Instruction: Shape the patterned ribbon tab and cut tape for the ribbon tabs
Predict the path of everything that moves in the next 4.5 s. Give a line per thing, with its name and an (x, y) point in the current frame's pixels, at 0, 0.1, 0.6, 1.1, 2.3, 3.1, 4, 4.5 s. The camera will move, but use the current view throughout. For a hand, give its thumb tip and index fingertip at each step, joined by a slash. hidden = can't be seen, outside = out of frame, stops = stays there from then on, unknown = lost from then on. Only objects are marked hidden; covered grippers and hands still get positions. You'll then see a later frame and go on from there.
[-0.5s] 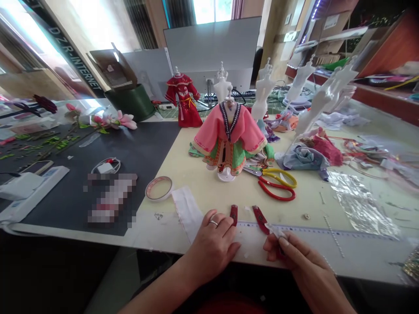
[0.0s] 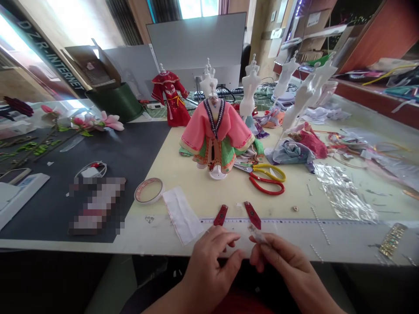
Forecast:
patterned ribbon tab: (259, 236) (250, 242) (248, 244) (250, 247) (250, 255) (252, 254) (243, 245) (243, 229)
left hand: (238, 250)/(241, 238) (247, 249)/(247, 237) (234, 236)/(237, 240) (228, 235)/(231, 237) (235, 241)/(242, 232) (236, 236)/(240, 246) (234, 229)/(235, 234) (235, 212)/(238, 216)
right hand: (260, 244)/(251, 247) (256, 250)/(248, 258) (259, 251)/(249, 245) (265, 253)/(267, 264) (255, 262)/(259, 267) (255, 260)/(250, 259) (254, 258)/(251, 243) (253, 243)/(244, 236)

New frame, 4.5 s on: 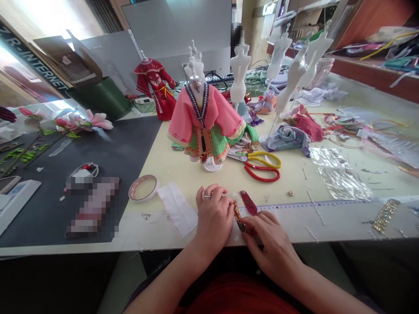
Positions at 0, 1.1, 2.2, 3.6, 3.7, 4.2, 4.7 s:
patterned ribbon tab: (239, 218) (236, 217) (236, 217) (235, 217) (235, 217) (235, 217) (233, 212)
dark red ribbon tab: hidden (220, 201) (217, 209) (216, 208) stops
left hand: (231, 202)/(234, 205) (217, 200)/(219, 193) (221, 229)/(221, 218) (220, 228)/(220, 219) (220, 228)/(220, 218) (219, 229)/(220, 216) (238, 250)/(239, 223)
right hand: (249, 231)/(240, 224) (249, 236)/(240, 234) (257, 218)/(249, 211) (248, 233)/(238, 229) (247, 234)/(236, 229) (246, 234)/(236, 231) (246, 235)/(235, 235)

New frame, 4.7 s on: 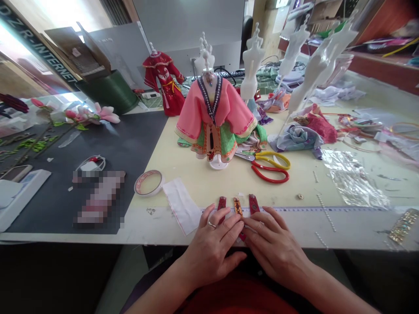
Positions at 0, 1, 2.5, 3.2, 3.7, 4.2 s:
left hand: (244, 252)/(245, 224) (242, 250)/(242, 226) (244, 253)/(243, 228) (241, 253)/(241, 230) (237, 250)/(238, 232) (235, 249)/(240, 236)
right hand: (253, 237)/(241, 235) (255, 236)/(243, 231) (253, 235)/(239, 224) (254, 235)/(242, 227) (269, 222)/(258, 214) (268, 221)/(257, 214)

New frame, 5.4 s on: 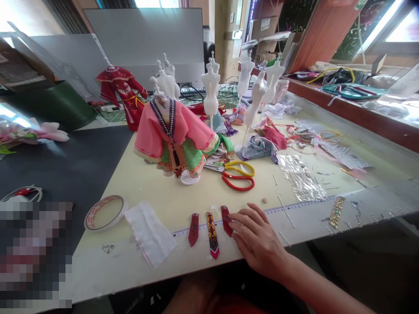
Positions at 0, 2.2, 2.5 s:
right hand: (238, 233)/(229, 228) (240, 239)/(227, 231) (235, 256)/(226, 253)

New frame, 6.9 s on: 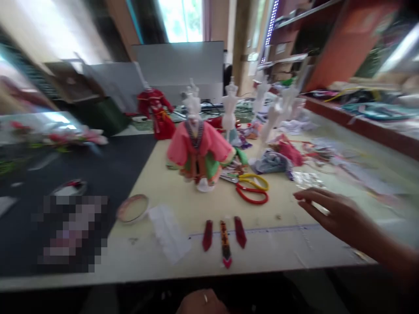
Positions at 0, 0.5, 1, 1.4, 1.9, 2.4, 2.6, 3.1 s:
roll of white tape: (132, 208) (129, 208) (98, 205) (111, 211) (179, 247) (199, 266) (200, 266) (193, 264)
white fabric piece: (169, 233) (169, 233) (135, 219) (139, 219) (158, 214) stops

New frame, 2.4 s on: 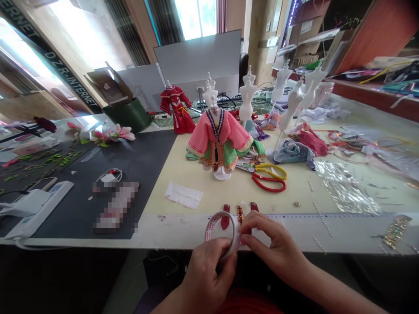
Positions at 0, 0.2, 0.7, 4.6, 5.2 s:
red and yellow handled scissors: (265, 176) (265, 176) (265, 176) (275, 303) (275, 305)
white tape strip: hidden hidden (241, 245) (209, 262) (217, 267)
left hand: (231, 254)/(234, 254) (233, 256)/(238, 251) (229, 255)/(235, 245) (207, 251)/(207, 260) (216, 257)/(218, 268)
right hand: (244, 233)/(243, 237) (247, 236)/(249, 245) (253, 246)/(253, 254) outside/(260, 287) outside/(251, 292)

